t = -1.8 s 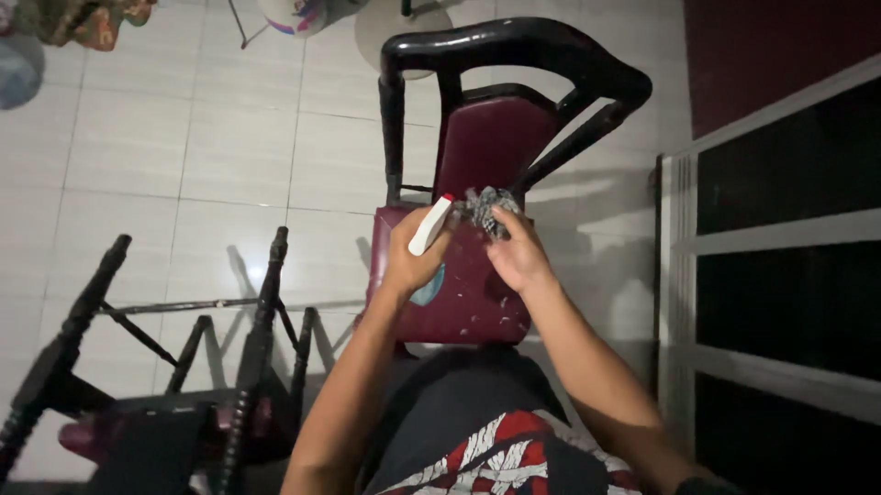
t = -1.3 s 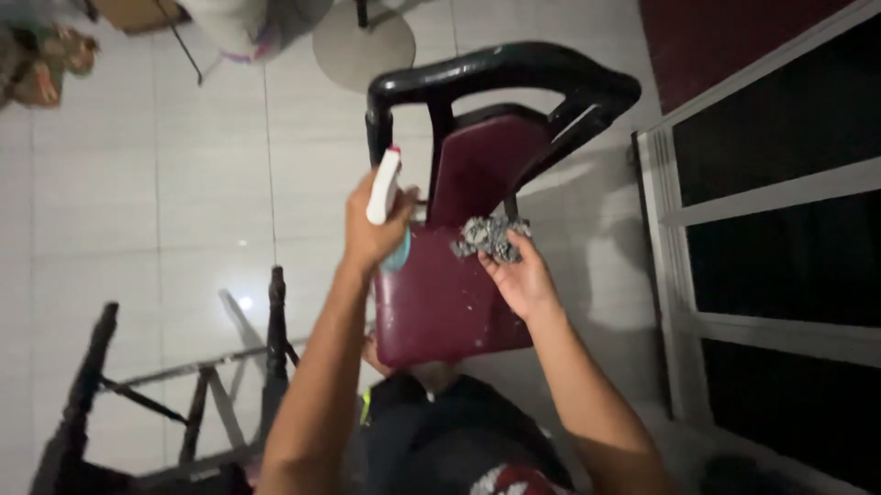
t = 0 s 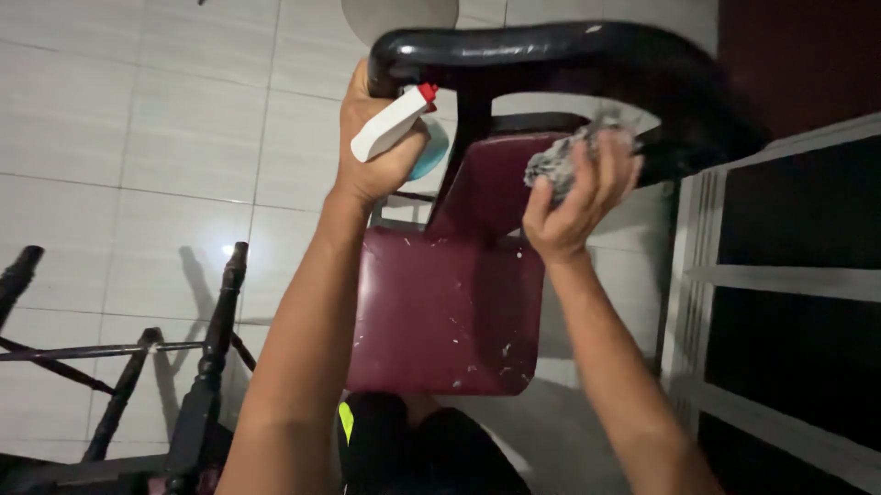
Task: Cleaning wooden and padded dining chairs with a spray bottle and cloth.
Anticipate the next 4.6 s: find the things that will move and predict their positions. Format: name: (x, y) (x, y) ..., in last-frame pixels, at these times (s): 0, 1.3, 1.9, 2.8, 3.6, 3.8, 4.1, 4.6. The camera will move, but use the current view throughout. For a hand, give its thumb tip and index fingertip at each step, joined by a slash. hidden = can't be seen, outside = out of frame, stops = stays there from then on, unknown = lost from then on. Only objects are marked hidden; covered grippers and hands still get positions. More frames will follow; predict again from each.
crumpled gray patterned cloth: (575, 155) (508, 157) (528, 162) (585, 169) (608, 181) (620, 175) (622, 141) (623, 183)
right hand: (543, 176)/(581, 142) (478, 183)/(483, 157) (494, 189)/(488, 162) (549, 172)/(607, 165) (595, 181)/(636, 175) (600, 187)/(633, 176) (574, 156)/(602, 136) (597, 187)/(615, 182)

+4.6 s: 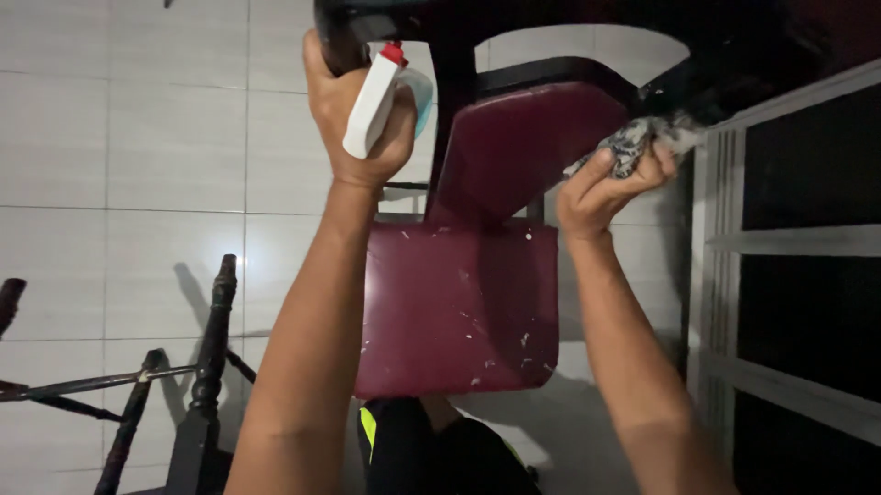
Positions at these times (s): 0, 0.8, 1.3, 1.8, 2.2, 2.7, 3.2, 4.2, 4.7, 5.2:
crumpled gray patterned cloth: (639, 142) (444, 104) (594, 76) (525, 142) (528, 160) (502, 169) (505, 157) (564, 166) (641, 150) (607, 168)
right hand: (608, 150)/(628, 142) (438, 145)/(434, 148) (563, 117)/(567, 90) (484, 175)/(554, 159) (514, 162)/(509, 159) (511, 177)/(499, 168) (494, 183)/(495, 168) (561, 174)/(551, 180) (610, 171)/(623, 160) (618, 160)/(626, 160)

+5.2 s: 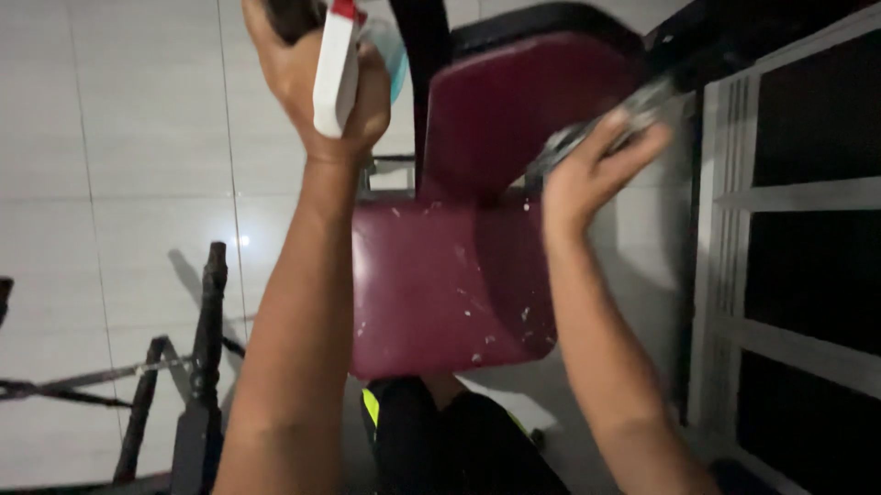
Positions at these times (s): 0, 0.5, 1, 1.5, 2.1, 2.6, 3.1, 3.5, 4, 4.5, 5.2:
white spray bottle with red nozzle and blue liquid: (344, 71) (345, 70) (348, 73) (353, 71) (345, 67) (348, 71) (345, 72) (349, 72) (334, 157) (409, 305) (406, 302)
crumpled gray patterned cloth: (606, 129) (575, 144) (567, 128) (543, 122) (492, 122) (460, 113) (439, 149) (488, 140) (479, 251) (444, 286) (461, 259)
left hand: (362, 45)/(354, 36) (360, 42)/(351, 42) (360, 45)/(358, 41) (368, 47)/(360, 47) (367, 37)/(355, 40) (367, 45)/(359, 50) (361, 43)/(352, 52) (358, 44)/(357, 42) (362, 137)/(352, 125) (438, 295)/(437, 293) (426, 277)/(407, 264)
right hand: (617, 120)/(627, 119) (580, 137)/(594, 141) (548, 142)/(561, 128) (528, 140)/(519, 126) (469, 149)/(456, 141) (430, 142)/(419, 130) (445, 162)/(435, 162) (484, 161)/(475, 164) (481, 247)/(486, 229) (439, 296)/(447, 251) (463, 277)/(466, 242)

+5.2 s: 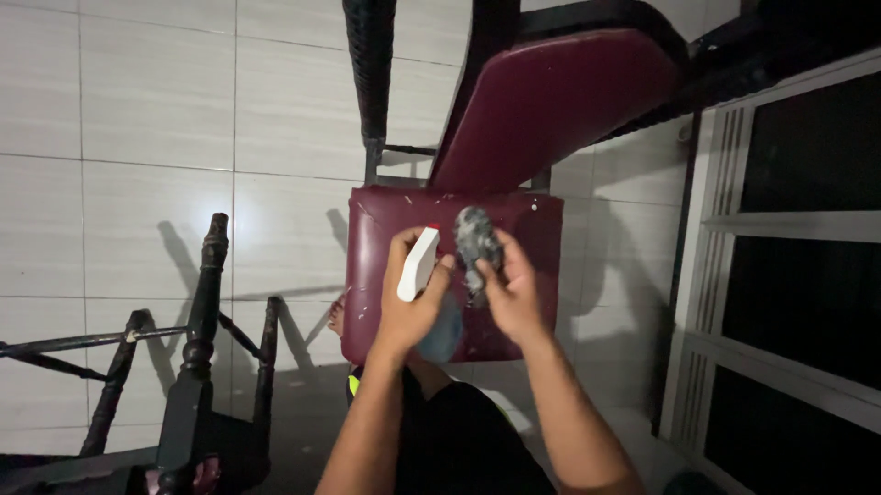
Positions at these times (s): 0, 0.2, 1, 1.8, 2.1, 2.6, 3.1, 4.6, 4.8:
white spray bottle with red nozzle and blue liquid: (425, 282) (435, 283) (434, 286) (386, 92) stops
crumpled gray patterned cloth: (476, 247) (491, 241) (486, 248) (463, 165) (449, 172) (488, 164) (507, 162) (604, 152) (569, 167)
left hand: (449, 258)/(429, 245) (458, 279)/(453, 263) (452, 288)/(450, 276) (400, 102)/(418, 69) (402, 97)/(420, 58) (409, 96)/(424, 58) stops
right hand: (477, 265)/(483, 232) (500, 253)/(498, 221) (496, 262)/(496, 237) (473, 180)/(461, 171) (464, 185)/(455, 176) (497, 178)/(488, 174) (513, 175)/(503, 169) (587, 166)/(593, 150) (571, 163)/(589, 153)

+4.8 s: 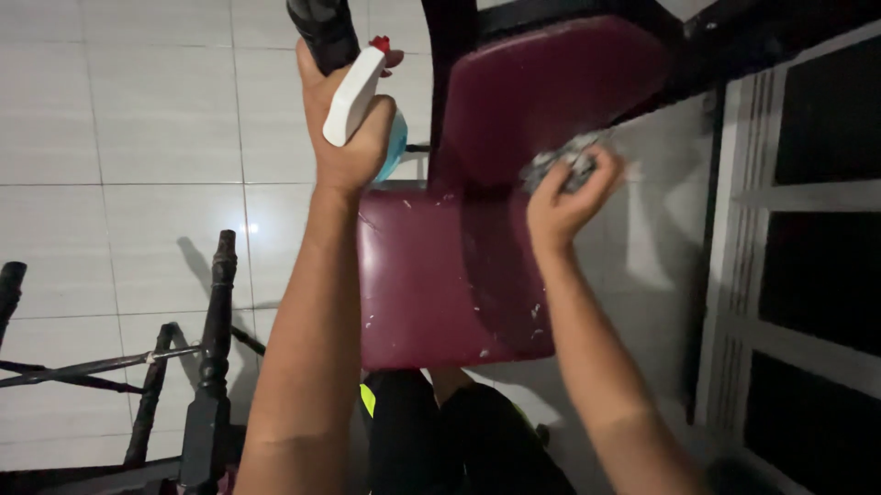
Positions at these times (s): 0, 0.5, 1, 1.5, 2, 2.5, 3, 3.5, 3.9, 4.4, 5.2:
white spray bottle with red nozzle and blue liquid: (362, 107) (362, 114) (363, 107) (363, 101) (363, 108) (364, 98) (365, 96) (362, 102) (406, 253) (443, 285) (431, 266)
crumpled gray patterned cloth: (567, 164) (638, 135) (511, 198) (509, 193) (519, 182) (476, 177) (415, 197) (557, 151) (509, 247) (489, 251) (481, 232)
left hand: (381, 104)/(393, 62) (379, 109)/(387, 70) (381, 105)/(392, 63) (379, 106)/(390, 62) (373, 95)/(380, 51) (380, 101)/(387, 59) (387, 108)/(388, 66) (379, 111)/(389, 69) (422, 257)/(418, 222) (461, 287)/(456, 279) (445, 263)/(442, 240)
right hand: (570, 159)/(588, 148) (651, 118)/(690, 94) (522, 190)/(532, 178) (516, 200)/(532, 178) (517, 187)/(538, 175) (476, 189)/(494, 170) (441, 191)/(441, 179) (597, 154)/(579, 125) (526, 246)/(522, 231) (501, 255)/(491, 234) (493, 237)/(482, 214)

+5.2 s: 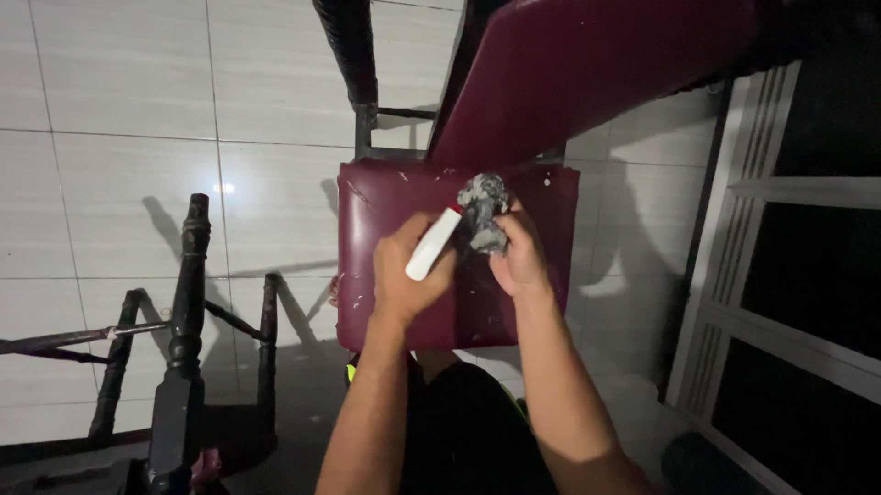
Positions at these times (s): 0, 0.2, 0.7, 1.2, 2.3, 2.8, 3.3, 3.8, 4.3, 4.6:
white spray bottle with red nozzle and blue liquid: (431, 247) (408, 226) (409, 195) (381, 188) (365, 195) (369, 197) (380, 196) (396, 209) (416, 259) (400, 320)
crumpled gray patterned cloth: (485, 210) (509, 201) (454, 178) (430, 180) (408, 177) (553, 166) (514, 189) (689, 113) (519, 246) (482, 318)
left hand: (448, 245)/(445, 219) (425, 214)/(418, 176) (427, 183)/(415, 156) (399, 174)/(396, 169) (384, 174)/(382, 171) (385, 178)/(387, 169) (393, 175)/(393, 173) (411, 189)/(406, 190) (433, 258)/(424, 236) (427, 321)/(417, 306)
right hand: (497, 216)/(486, 190) (522, 200)/(518, 197) (453, 181)/(456, 173) (440, 173)/(450, 173) (415, 172)/(423, 172) (559, 165)/(581, 149) (523, 179)/(549, 163) (732, 103)/(730, 78) (526, 248)/(549, 224) (485, 316)/(505, 292)

